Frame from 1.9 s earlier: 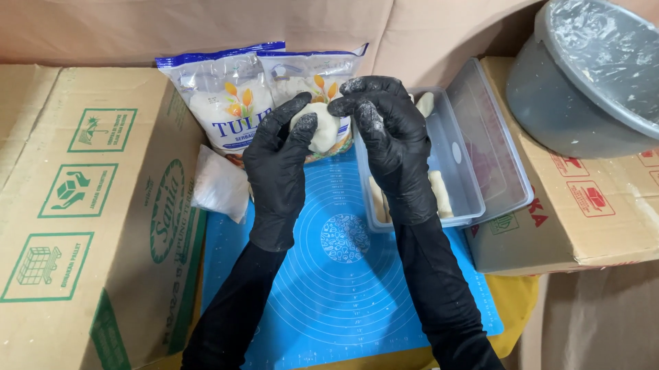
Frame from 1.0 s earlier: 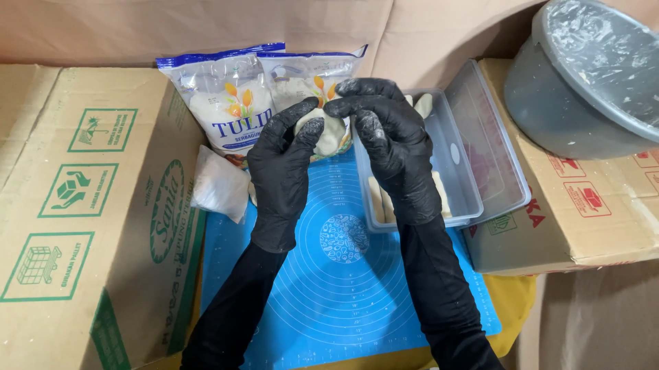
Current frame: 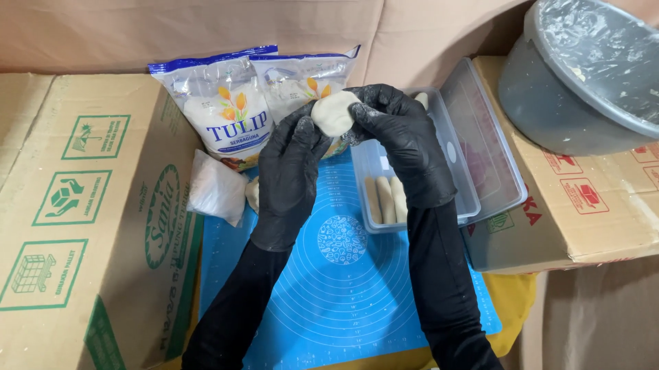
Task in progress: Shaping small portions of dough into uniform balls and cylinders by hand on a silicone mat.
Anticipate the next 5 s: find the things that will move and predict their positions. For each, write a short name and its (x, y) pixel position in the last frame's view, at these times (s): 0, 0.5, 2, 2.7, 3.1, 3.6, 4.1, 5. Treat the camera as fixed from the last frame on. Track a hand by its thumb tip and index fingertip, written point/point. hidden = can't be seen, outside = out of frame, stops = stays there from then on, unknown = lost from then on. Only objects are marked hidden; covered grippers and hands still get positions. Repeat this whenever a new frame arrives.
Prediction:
flattened round dough piece: (335, 113) (335, 112) (334, 116) (336, 121) (334, 114) (342, 112) (341, 116) (347, 107)
left hand: (306, 119)/(308, 102) (311, 117)/(300, 92) (322, 126)/(302, 91) (329, 136)/(303, 95) (325, 126)/(313, 97) (333, 138)/(317, 93) (321, 133)/(306, 94) (326, 129)/(315, 96)
right hand: (346, 104)/(345, 100) (343, 103)/(342, 94) (337, 105)/(340, 93) (341, 109)/(340, 99) (334, 109)/(336, 84) (342, 109)/(341, 94) (341, 111)/(343, 96) (356, 99)/(358, 85)

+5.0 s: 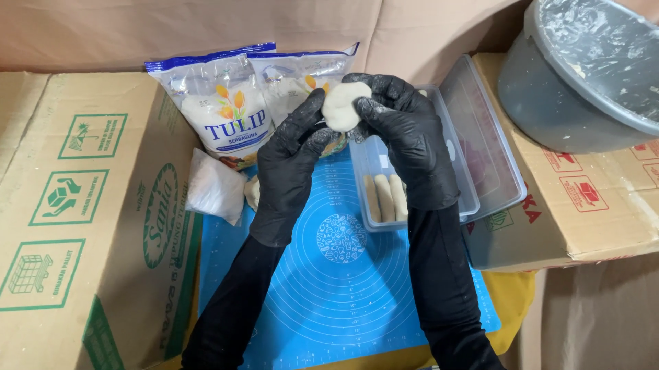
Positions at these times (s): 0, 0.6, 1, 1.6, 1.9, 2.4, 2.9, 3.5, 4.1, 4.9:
flattened round dough piece: (345, 106) (338, 111) (335, 116) (341, 116) (343, 116) (341, 119) (345, 121) (338, 126) (386, 118) (385, 121)
left hand: (324, 128)/(313, 95) (330, 132)/(314, 100) (330, 137)/(308, 98) (326, 126)/(315, 97) (329, 130)/(317, 96) (320, 127)/(316, 95) (336, 138)/(323, 101) (300, 122)/(327, 122) (234, 105)/(258, 96) (213, 98)/(229, 96)
right hand: (354, 98)/(355, 84) (341, 105)/(340, 95) (337, 107)/(338, 95) (341, 106)/(344, 91) (345, 107)/(348, 92) (342, 111)/(343, 94) (357, 100)/(350, 95) (341, 126)/(342, 101) (393, 110)/(396, 102) (391, 110)/(382, 100)

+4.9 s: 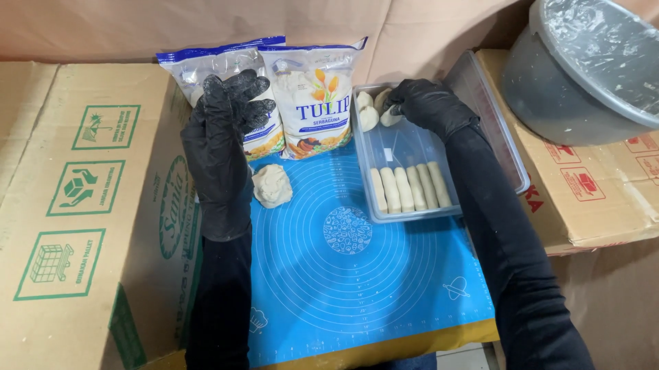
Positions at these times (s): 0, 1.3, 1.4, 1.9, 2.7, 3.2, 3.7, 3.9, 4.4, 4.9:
large rough dough lump: (272, 185) (272, 185) (272, 185) (272, 185) (284, 194) (271, 185) (290, 169) (297, 159) (293, 172) (285, 174)
left hand: (240, 87)/(250, 86) (231, 84)/(231, 70) (222, 85)/(233, 70) (230, 86)/(229, 75) (264, 112)/(275, 90) (271, 174)/(254, 160) (269, 180)/(246, 162) (275, 180)/(254, 160) (296, 175)/(269, 152) (287, 170)/(261, 157)
right hand: (398, 104)/(388, 94) (395, 97)/(395, 87) (410, 75)/(413, 70) (290, 188)/(280, 176) (272, 213)/(281, 160) (269, 199)/(266, 169) (285, 182)/(301, 149) (294, 168)/(310, 148) (294, 177)/(304, 159) (283, 185)/(293, 148)

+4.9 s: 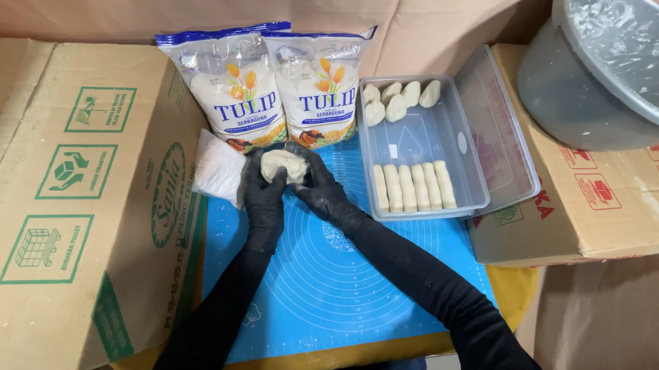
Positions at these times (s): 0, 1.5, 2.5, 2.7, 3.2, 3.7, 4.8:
large rough dough lump: (283, 166) (276, 172) (261, 171) (265, 170) (278, 170) (281, 171) (268, 170)
small dough portion: hidden hidden (317, 157) (319, 154) (305, 159) (307, 162) (302, 169)
left hand: (285, 163)/(260, 148) (273, 171)/(255, 158) (266, 177)/(236, 163) (279, 173)/(241, 154) (300, 174)/(268, 155) (291, 175)/(264, 162) (285, 168)/(257, 155)
right hand: (279, 178)/(292, 140) (307, 151)/(304, 151) (318, 152)/(326, 140) (319, 151)/(332, 135) (299, 159)/(304, 149) (301, 160)/(304, 144) (307, 148)/(308, 146)

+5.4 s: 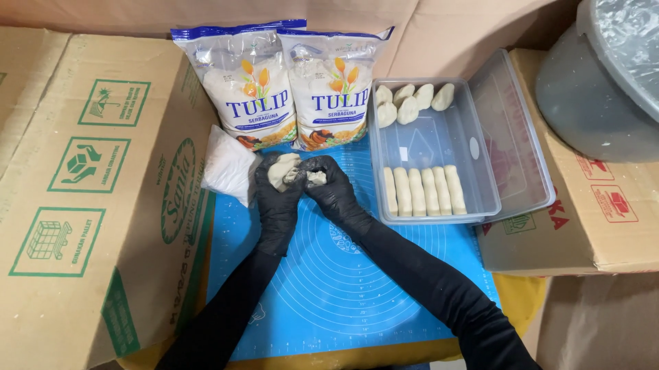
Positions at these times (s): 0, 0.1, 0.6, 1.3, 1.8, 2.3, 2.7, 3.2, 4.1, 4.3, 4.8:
large rough dough lump: (283, 171) (284, 171) (273, 171) (280, 164) (288, 168) (294, 167) (297, 167) (291, 170) (286, 175) stops
small dough portion: (316, 178) (317, 177) (326, 168) (324, 170) (331, 185) (332, 158) (340, 165) (336, 186) (322, 165) (327, 159) (353, 142)
left hand: (311, 168)/(279, 152) (309, 170)/(278, 155) (285, 166)/(259, 157) (284, 170)/(262, 147) (304, 170)/(281, 154) (303, 168)/(286, 150) (294, 165)/(287, 151) (293, 170)/(274, 148) (288, 88)/(291, 76) (291, 83)/(293, 72) (318, 89)/(323, 72)
right hand: (300, 176)/(305, 166) (303, 173)/(308, 160) (321, 162)/(323, 148) (331, 150)/(324, 144) (341, 152)/(336, 180) (337, 151)/(334, 140) (355, 149)/(342, 146) (348, 148)/(333, 178) (334, 148)/(332, 136) (341, 143)/(330, 141) (386, 98)/(347, 110)

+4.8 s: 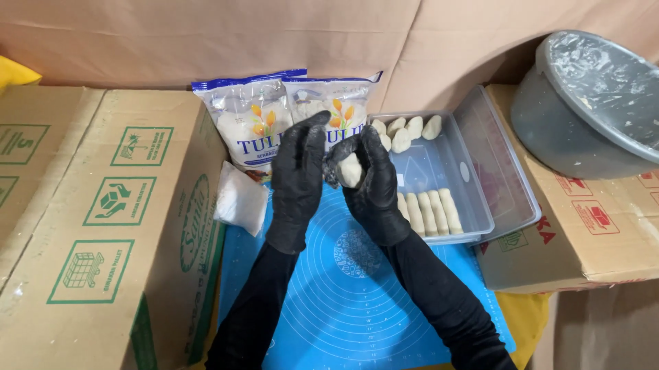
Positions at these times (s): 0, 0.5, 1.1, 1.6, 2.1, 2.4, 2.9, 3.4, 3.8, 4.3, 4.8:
small dough portion: (350, 171) (326, 153) (292, 130) (313, 186) (352, 128) (378, 146) (391, 157) (346, 167) (310, 175) (292, 128) (329, 129)
left hand: (318, 127)/(322, 113) (362, 153)/(365, 131) (298, 132)/(291, 112) (298, 144)/(316, 183) (353, 145)/(345, 113) (391, 177)/(386, 165) (347, 149)/(329, 109) (286, 118)/(274, 95) (303, 132)/(319, 162) (301, 126)/(301, 110) (338, 140)/(308, 104)
right hand: (377, 131)/(343, 143) (356, 163)/(369, 142) (378, 141)/(334, 123) (409, 125)/(385, 122) (398, 120)/(369, 97) (388, 109)/(376, 109) (414, 118)/(390, 142) (339, 162)/(330, 144) (393, 124)/(364, 134) (366, 122)/(346, 126) (378, 133)/(356, 118)

